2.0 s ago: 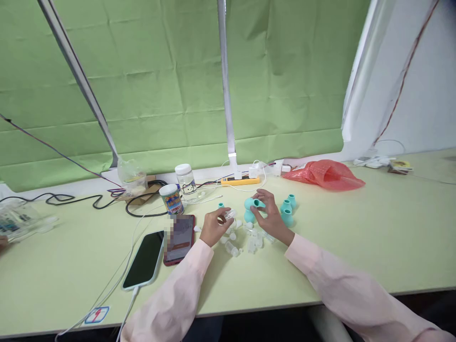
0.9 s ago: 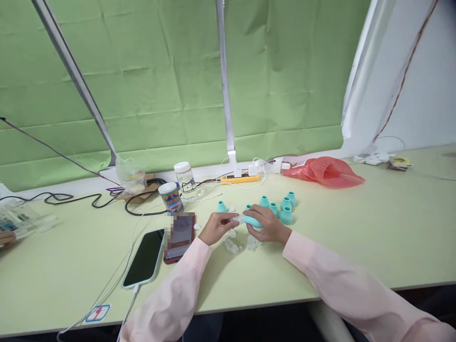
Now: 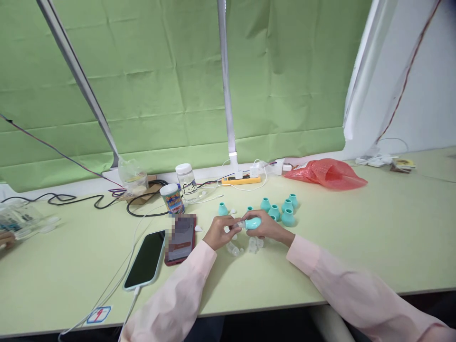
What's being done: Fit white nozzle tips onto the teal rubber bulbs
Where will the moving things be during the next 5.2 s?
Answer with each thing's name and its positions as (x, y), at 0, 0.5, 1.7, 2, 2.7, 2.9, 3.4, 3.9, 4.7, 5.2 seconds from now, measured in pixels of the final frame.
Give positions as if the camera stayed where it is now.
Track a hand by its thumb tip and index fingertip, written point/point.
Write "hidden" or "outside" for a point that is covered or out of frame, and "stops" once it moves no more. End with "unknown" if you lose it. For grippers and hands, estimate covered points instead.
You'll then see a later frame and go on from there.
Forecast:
left hand: (243, 228)/(246, 221) (244, 229)/(248, 222) (235, 239)/(234, 234) (227, 224)/(232, 217) (232, 215)/(236, 209) (234, 215)/(227, 199) (233, 213)/(230, 213) (231, 211)/(226, 216) (231, 213)/(237, 212) (231, 212)/(237, 214)
right hand: (249, 233)/(243, 224) (248, 235)/(244, 225) (245, 226)/(243, 219) (245, 229)/(243, 222) (244, 227)/(243, 220) (244, 226)/(244, 219) (246, 226)/(245, 218) (245, 228)/(242, 219) (242, 227)/(242, 220) (242, 224)/(241, 225)

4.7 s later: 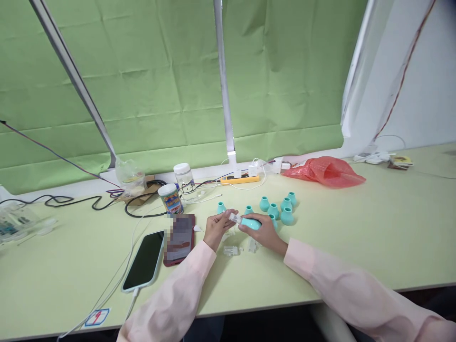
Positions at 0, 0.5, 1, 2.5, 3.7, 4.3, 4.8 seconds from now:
teal rubber bulb: (252, 224) (249, 227) (249, 228) (307, 177) (311, 197) stops
translucent white nozzle base: (239, 220) (238, 219) (239, 217) (311, 168) (314, 186) stops
white nozzle tip: (233, 218) (233, 217) (235, 213) (312, 162) (315, 180) stops
left hand: (230, 212)/(235, 211) (229, 212)/(236, 213) (232, 211)/(238, 209) (242, 229)/(244, 223) (242, 236)/(243, 229) (236, 230)/(238, 233) (241, 222)/(242, 221)
right hand: (241, 227)/(241, 220) (241, 223)/(239, 224) (241, 220)/(238, 220) (307, 174)/(315, 169) (272, 199)/(274, 192) (246, 235)/(240, 232) (241, 225)/(237, 218)

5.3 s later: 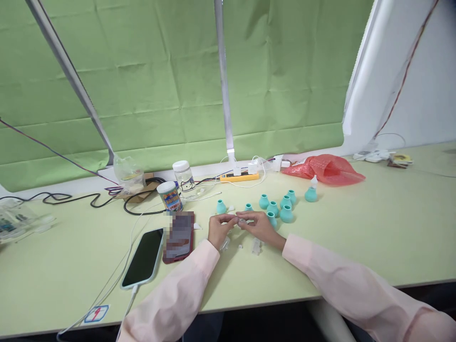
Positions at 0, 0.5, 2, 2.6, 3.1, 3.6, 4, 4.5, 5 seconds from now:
teal rubber bulb: (249, 207) (249, 207) (249, 207) (249, 207) (249, 207) (249, 207) (245, 212) (246, 217) (246, 219)
translucent white nozzle base: (241, 221) (240, 222) (238, 220) (239, 216) (233, 215) (232, 216) (230, 214) (233, 212) (229, 210)
left hand: (239, 220)/(239, 218) (238, 217)/(240, 217) (242, 223)/(243, 216) (240, 221)/(239, 213) (236, 219)/(234, 211) (231, 220)/(229, 214) (233, 218)/(230, 214) (237, 214)/(237, 207) (233, 213)/(231, 206)
right hand: (240, 223)/(235, 216) (240, 223)/(237, 217) (243, 218)/(239, 207) (244, 218)/(239, 212) (244, 216)/(242, 201) (242, 220)/(241, 215) (249, 214)/(242, 201) (245, 217)/(250, 195) (241, 222)/(240, 212)

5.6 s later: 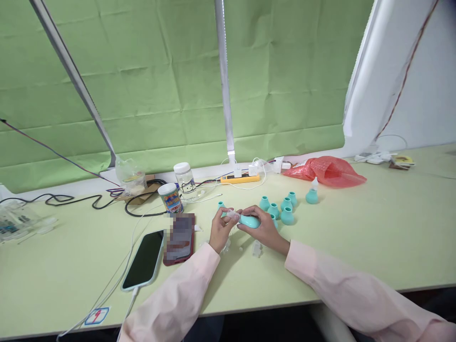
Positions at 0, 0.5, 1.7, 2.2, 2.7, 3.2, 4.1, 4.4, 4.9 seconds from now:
teal rubber bulb: (249, 221) (250, 225) (245, 232) (246, 235) (248, 235) (258, 213) (253, 221) (252, 222) (251, 225)
translucent white nozzle base: (234, 217) (236, 222) (234, 231) (241, 221) (247, 210) (253, 199) (242, 216) (240, 218) (239, 221)
white nozzle tip: hidden hidden hidden hidden hidden (236, 225) (229, 213) (233, 213) (234, 217)
left hand: (238, 217)/(233, 213) (237, 217)/(234, 223) (231, 220)/(230, 231) (235, 223)/(233, 233) (232, 221)/(235, 229) (238, 226)/(240, 220) (231, 217)/(230, 210) (231, 213)/(233, 208) (231, 214)/(235, 216)
right hand: (240, 226)/(242, 215) (242, 227)/(242, 220) (241, 238)/(237, 227) (239, 246)/(236, 234) (238, 237)/(235, 231) (253, 203)/(256, 202) (246, 220)/(245, 216) (245, 224)/(241, 218) (242, 226)/(239, 221)

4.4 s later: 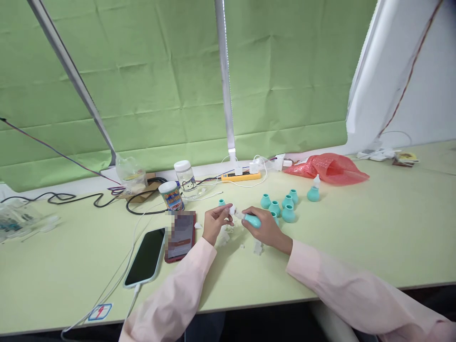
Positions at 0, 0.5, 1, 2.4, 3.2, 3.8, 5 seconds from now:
teal rubber bulb: (252, 220) (251, 223) (251, 228) (303, 179) (301, 185) (300, 189) hidden
translucent white nozzle base: (240, 216) (240, 219) (238, 219) (312, 171) (303, 177) (297, 181) hidden
white nozzle tip: (233, 211) (235, 215) (234, 215) (315, 168) (303, 173) (296, 176) hidden
left hand: (231, 211)/(234, 206) (232, 212)/(236, 214) (232, 211)/(238, 214) (245, 248)/(246, 247) (245, 248)/(247, 248) (244, 246)/(247, 248) (241, 241)/(247, 240)
right hand: (245, 222)/(241, 216) (243, 224)/(240, 219) (240, 222)/(239, 221) (308, 172)/(313, 161) (299, 188)/(295, 181) (288, 185)/(291, 180) (287, 182)/(292, 173)

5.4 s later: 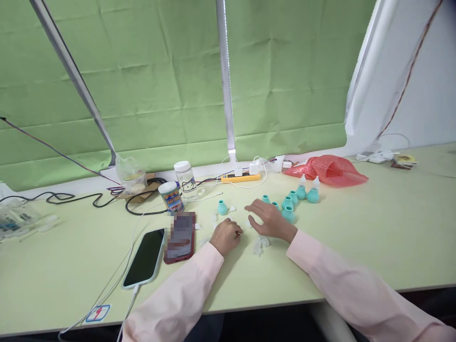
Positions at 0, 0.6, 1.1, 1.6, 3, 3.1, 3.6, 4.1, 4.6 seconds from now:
translucent white nozzle base: hidden hidden (254, 232) (249, 232) (244, 228) stops
left hand: (237, 235)/(244, 236) (233, 231)/(238, 228) (232, 227)/(237, 224) (240, 228)/(244, 227) (241, 225)/(240, 219) (241, 225)/(240, 220) (242, 222)/(239, 221) (243, 224)/(241, 219) (243, 227)/(239, 223)
right hand: (253, 218)/(246, 213) (265, 259)/(248, 246) (254, 238)/(248, 238) (252, 237)/(245, 234) (242, 232)/(238, 222) stops

